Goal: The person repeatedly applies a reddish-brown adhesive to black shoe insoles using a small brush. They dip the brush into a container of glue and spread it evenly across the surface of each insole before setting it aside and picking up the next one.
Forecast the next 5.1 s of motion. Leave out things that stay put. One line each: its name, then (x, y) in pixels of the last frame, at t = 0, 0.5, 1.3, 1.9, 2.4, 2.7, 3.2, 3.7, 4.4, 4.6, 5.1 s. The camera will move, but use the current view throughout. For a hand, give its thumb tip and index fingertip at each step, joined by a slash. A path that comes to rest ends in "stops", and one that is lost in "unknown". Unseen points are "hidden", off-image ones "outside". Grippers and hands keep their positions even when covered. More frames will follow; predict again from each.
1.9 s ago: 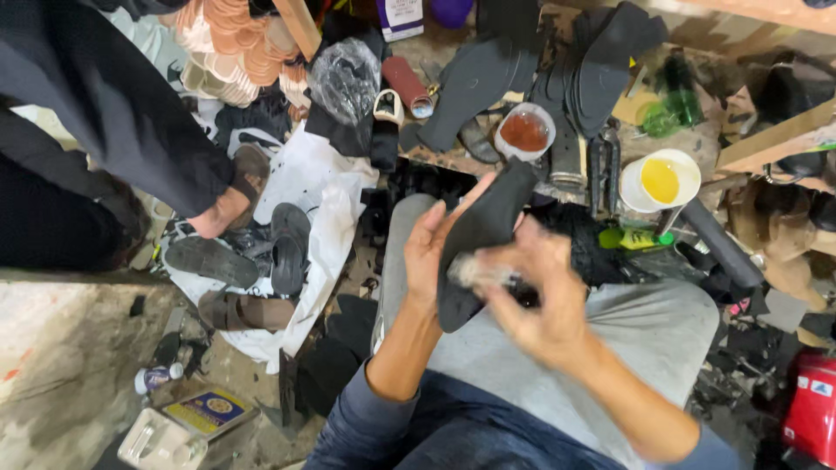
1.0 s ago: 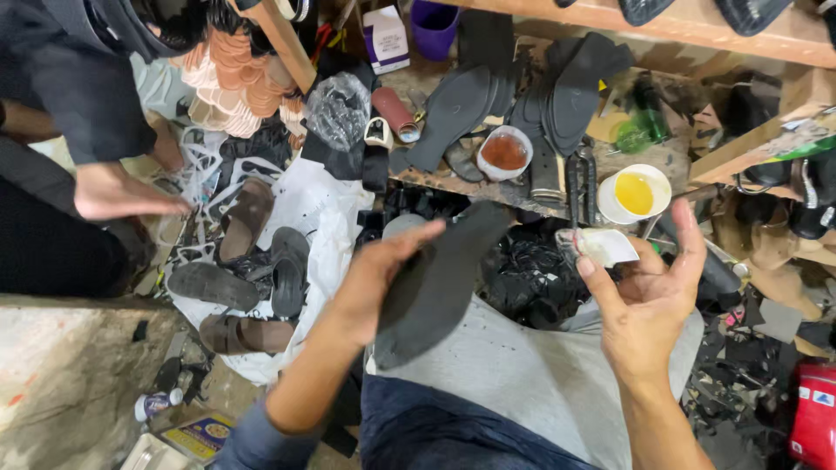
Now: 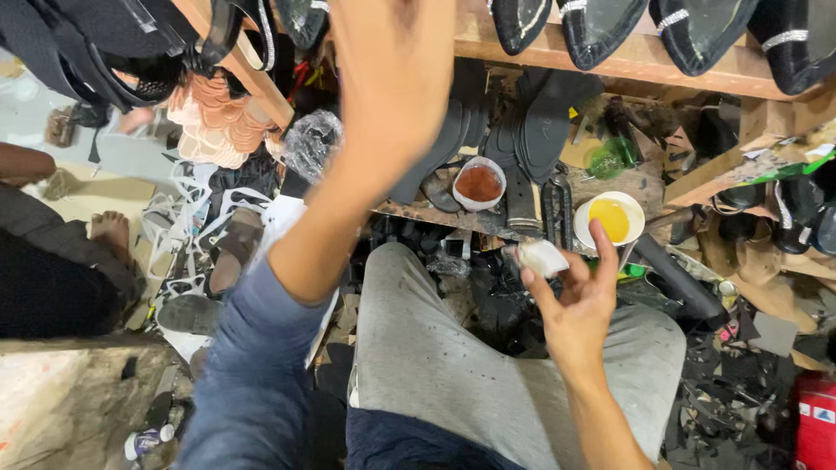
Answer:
small glue brush: (536, 256) (467, 176) (457, 173) (428, 242) (431, 277) (425, 307) (417, 324) (426, 297) (390, 375) (388, 398) (399, 394)
black insole: (435, 146) (428, 138) (413, 274) (440, 273) (453, 299) (449, 300) (452, 294) (448, 300) (451, 273) (438, 265) (421, 262)
left hand: outside (418, 158)/(396, 129) (363, 258)/(386, 244) (384, 251)/(409, 213) (365, 254)/(433, 236) (355, 259)/(432, 242) (358, 267)/(431, 258) (353, 270)/(429, 256) (373, 276)/(419, 249) (373, 289)/(405, 246) (354, 280)/(392, 249)
right hand: (525, 275)/(595, 223) (463, 192)/(510, 137) (465, 183)/(473, 121) (432, 260)/(473, 182) (436, 291)/(477, 231) (438, 316)/(467, 267) (423, 333)/(452, 277) (433, 305)/(476, 255) (404, 381)/(412, 348) (406, 393)/(413, 378) (413, 394)/(434, 391)

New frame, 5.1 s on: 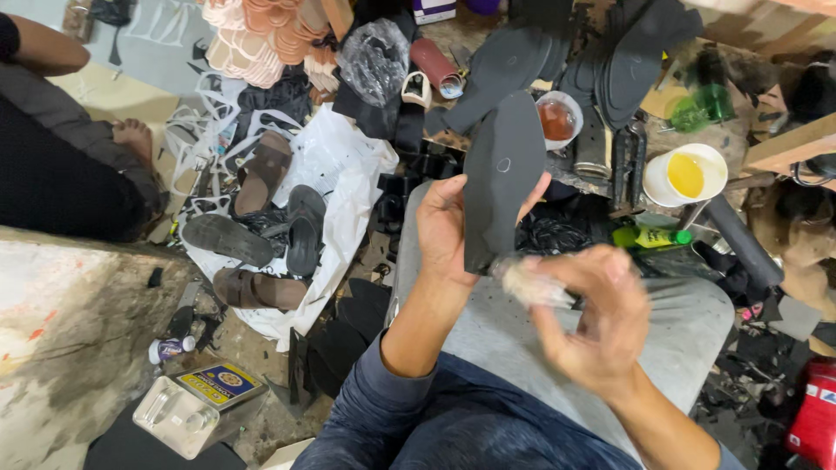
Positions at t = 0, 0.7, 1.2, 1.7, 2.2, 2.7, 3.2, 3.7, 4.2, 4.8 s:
small glue brush: (530, 283) (600, 127) (549, 107) (550, 144) (535, 218) (529, 226) (489, 301) (524, 254) (485, 287) (535, 209)
black insole: (502, 180) (434, 146) (424, 221) (489, 222) (508, 233) (517, 239) (505, 221) (479, 207) (481, 215) (489, 247)
left hand: (460, 174)/(506, 145) (376, 165)/(441, 132) (388, 194)/(418, 172) (459, 194)/(513, 153) (470, 211)/(527, 169) (450, 190)/(534, 172) (439, 185)/(520, 166) (439, 195)/(476, 144) (449, 204)/(485, 153) (454, 234)/(501, 184)
right hand: (525, 293)/(608, 268) (590, 147)/(670, 85) (552, 121)/(574, 45) (541, 174)/(614, 94) (538, 223)/(616, 153) (527, 243)/(605, 180) (492, 304)/(525, 259) (519, 269)/(590, 228) (494, 288)/(534, 244) (530, 224)/(603, 162)

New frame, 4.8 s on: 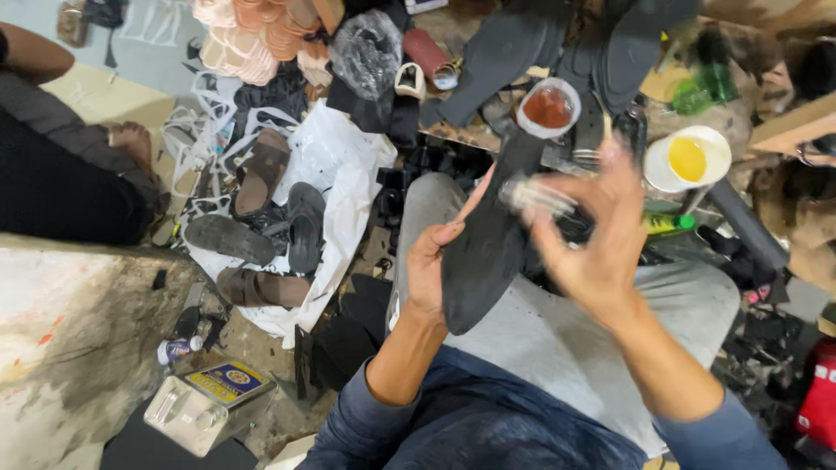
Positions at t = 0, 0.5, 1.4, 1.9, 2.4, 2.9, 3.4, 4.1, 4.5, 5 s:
small glue brush: (536, 196) (508, 227) (708, 169) (706, 229) (692, 224) (636, 214) (600, 180) (540, 97) (554, 89) (502, 203)
black insole: (489, 238) (492, 237) (530, 259) hidden hidden hidden hidden hidden hidden hidden
black insole: (491, 63) (491, 63) (491, 63) (491, 63) (491, 63) (502, 52) (486, 91) (405, 246) (457, 227) (496, 222)
left hand: (451, 226)/(500, 171) (426, 189)/(507, 171) (528, 212)/(565, 183) unknown
right hand: (531, 212)/(607, 144) (503, 247)/(542, 194) (687, 184)/outside (687, 245)/(800, 197) (677, 239)/(780, 192) (621, 229)/(707, 175) (585, 198)/(662, 142) (546, 109)/(560, 34) (550, 112)/(625, 30) (505, 215)/(573, 130)

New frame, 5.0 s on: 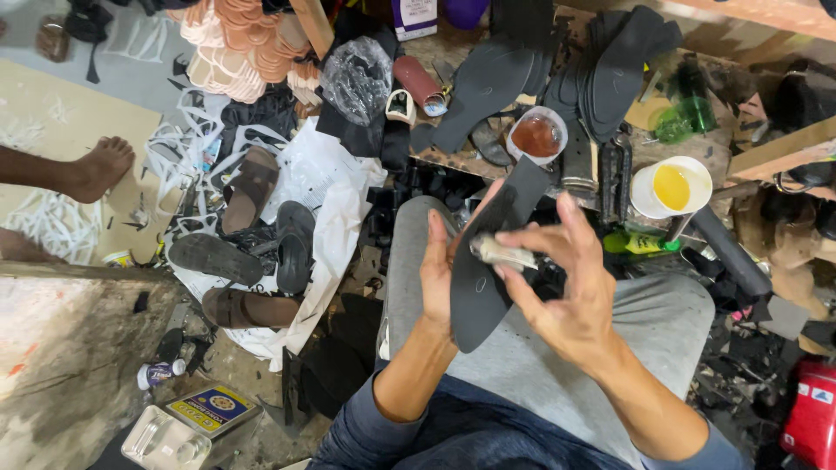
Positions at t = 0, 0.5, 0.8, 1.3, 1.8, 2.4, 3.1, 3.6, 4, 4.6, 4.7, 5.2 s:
small glue brush: (503, 251) (519, 264) (494, 322) (502, 308) (576, 216) (597, 210) (585, 222) (532, 258) (540, 133) (523, 206) (519, 219) (513, 308)
black insole: (491, 255) (503, 272) (502, 265) (510, 269) (502, 299) (505, 303) (492, 288) (476, 265) (451, 259) (499, 214) (512, 211) (513, 231)
left hand: (431, 213)/(502, 186) (434, 225)/(519, 204) (432, 225)/(518, 203) (436, 229)/(526, 209) (449, 244)/(526, 224) (475, 286)/(530, 228) (458, 266)/(514, 223) (443, 242)/(488, 200) (420, 231)/(454, 201) (467, 182)/(511, 158) (479, 181)/(524, 159) (482, 196)/(532, 172)
right hand: (505, 259)/(576, 184) (515, 274)/(596, 217) (492, 330)/(554, 278) (503, 316)/(565, 264) (561, 230)/(675, 186) (586, 224)/(704, 175) (575, 237)/(679, 195) (537, 268)/(575, 212) (545, 146)/(567, 80) (520, 226)/(577, 141) (519, 233)/(577, 154) (516, 310)/(559, 246)

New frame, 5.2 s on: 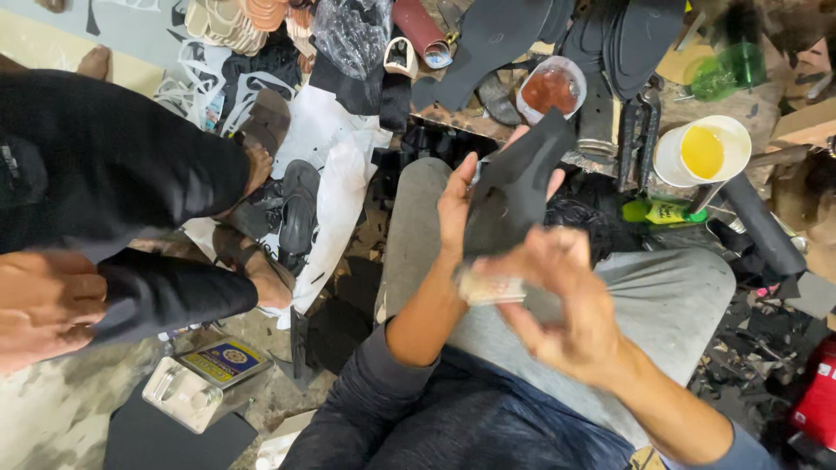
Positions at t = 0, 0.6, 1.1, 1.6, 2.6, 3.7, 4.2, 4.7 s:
small glue brush: (491, 286) (520, 286) (545, 294) (565, 270) (565, 207) (624, 152) (641, 220) (657, 221)
black insole: (509, 196) (504, 197) (508, 201) (538, 206) (518, 236) (481, 254) hidden hidden
left hand: (474, 155)/(533, 127) (462, 176)/(522, 129) (459, 188)/(523, 136) (486, 193)/(550, 136) (476, 220)/(535, 164) (432, 237)/(504, 186) unknown
right hand: (499, 287)/(545, 217) (527, 291)/(601, 230) (545, 298)/(636, 268) (547, 300)/(608, 282) (569, 212)/(644, 167) (613, 176)/(732, 106) (625, 236)/(734, 186) (635, 241)/(757, 186)

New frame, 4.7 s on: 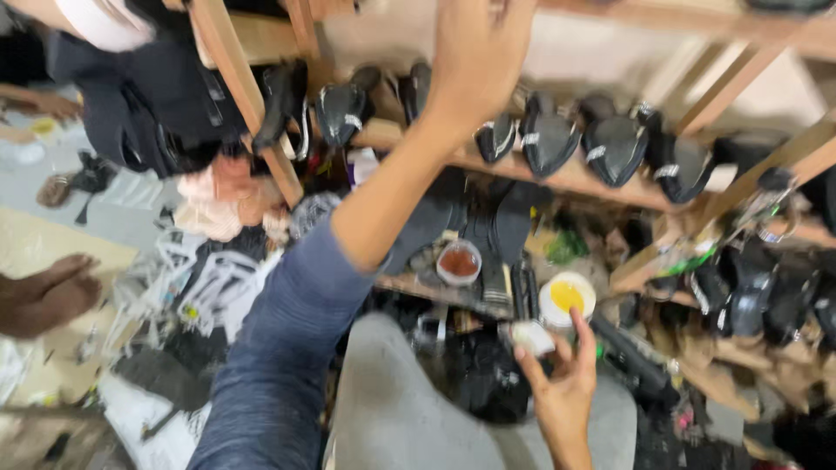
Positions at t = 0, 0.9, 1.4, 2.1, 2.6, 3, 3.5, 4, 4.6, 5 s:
small glue brush: (528, 337) (475, 276) (457, 254) (438, 273) (415, 326) (463, 282) (443, 300) (448, 300) (408, 346) (449, 257)
black insole: (421, 225) (408, 220) (376, 310) (394, 336) (416, 353) (410, 358) (410, 378) (409, 374) (376, 331) (354, 346)
left hand: (513, 48)/(521, 44) (412, 241)/(395, 210) (355, 318)/(370, 270) (378, 350)/(391, 291) (404, 378)/(419, 305) (392, 383)/(410, 310) (389, 402)/(416, 331) (377, 402)/(407, 335) (351, 338)/(368, 302) (332, 330)/(348, 309)
right hand: (518, 352)/(573, 310) (467, 289)/(508, 248) (459, 265)/(472, 218) (438, 291)/(470, 235) (420, 338)/(447, 281) (454, 297)/(502, 251) (455, 302)/(501, 254) (454, 315)/(491, 265) (422, 346)/(447, 293) (455, 267)/(465, 215)

